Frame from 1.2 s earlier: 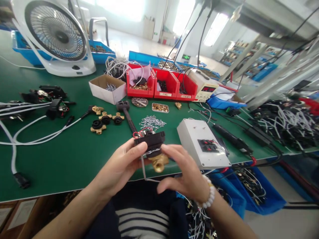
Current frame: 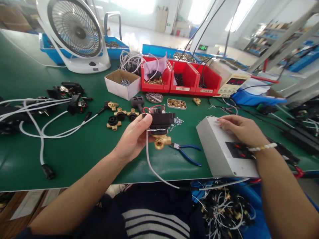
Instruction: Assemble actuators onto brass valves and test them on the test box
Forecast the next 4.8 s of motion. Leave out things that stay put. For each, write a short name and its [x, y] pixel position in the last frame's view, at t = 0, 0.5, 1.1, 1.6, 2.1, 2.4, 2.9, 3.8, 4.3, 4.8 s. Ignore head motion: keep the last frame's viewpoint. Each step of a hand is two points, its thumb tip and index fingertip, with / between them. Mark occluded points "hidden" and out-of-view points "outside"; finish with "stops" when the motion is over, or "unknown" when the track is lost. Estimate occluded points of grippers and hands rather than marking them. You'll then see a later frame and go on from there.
black actuator with brass valve and white cable: [160, 125] [162, 127] [162, 125] [160, 121] [159, 121] [158, 122] [160, 122] [153, 117] [149, 114] [153, 113]
left hand: [154, 112]/[160, 116] [169, 141]/[159, 114] [154, 112]/[162, 117] [152, 112]/[160, 115] [152, 112]/[161, 114] [150, 111]/[160, 115] [155, 115]/[156, 111] unknown
right hand: [219, 119]/[217, 122] [223, 116]/[220, 125] [220, 112]/[220, 125] [226, 113]/[221, 125] [226, 113]/[221, 125] [226, 114]/[221, 125] [224, 113]/[221, 125] [227, 114]/[222, 128] [221, 115]/[221, 125] [216, 123]/[219, 124]

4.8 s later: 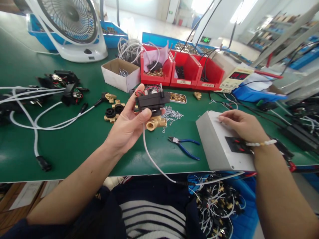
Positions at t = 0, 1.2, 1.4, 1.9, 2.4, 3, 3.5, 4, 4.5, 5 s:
black actuator with brass valve and white cable: [154, 105] [155, 105] [156, 105] [129, 113] [131, 117] [132, 118] [132, 118] [129, 117] [128, 116] [147, 107]
left hand: [157, 109]/[147, 86] [141, 105]/[157, 103] [141, 105]/[157, 102] [130, 105]/[144, 108] [134, 103]/[148, 110] [133, 102]/[147, 111] [136, 102]/[149, 112] [139, 105]/[148, 113] [136, 104]/[146, 113] [134, 96]/[155, 101]

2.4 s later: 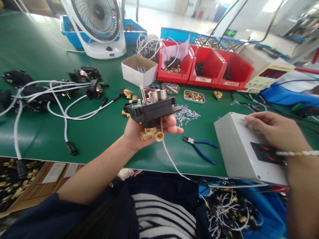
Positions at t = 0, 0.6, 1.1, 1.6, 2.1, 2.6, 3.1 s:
black actuator with brass valve and white cable: [153, 113] [153, 114] [153, 114] [151, 113] [151, 112] [168, 104] [172, 101]
left hand: [156, 99]/[170, 107] [155, 99]/[170, 108] [157, 98]/[171, 109] [161, 101]/[171, 110] [161, 100]/[169, 110] [155, 92]/[178, 98] [156, 93]/[180, 93]

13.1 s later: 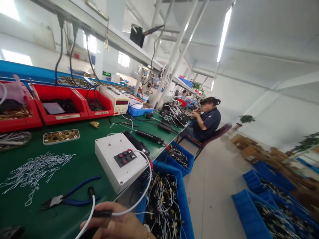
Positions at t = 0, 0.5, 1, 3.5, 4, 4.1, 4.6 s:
black actuator with white cable, no valve: hidden [1, 229] outside hidden hidden hidden hidden
white test lead with black connector: [140, 200] [136, 204] [129, 195] [130, 199] [106, 211] stops
right hand: [109, 235]/[94, 208] [103, 230]/[89, 212] [112, 204]/[105, 199] [110, 221]/[104, 238] outside [115, 195]/[114, 208] [108, 144]/[108, 141]

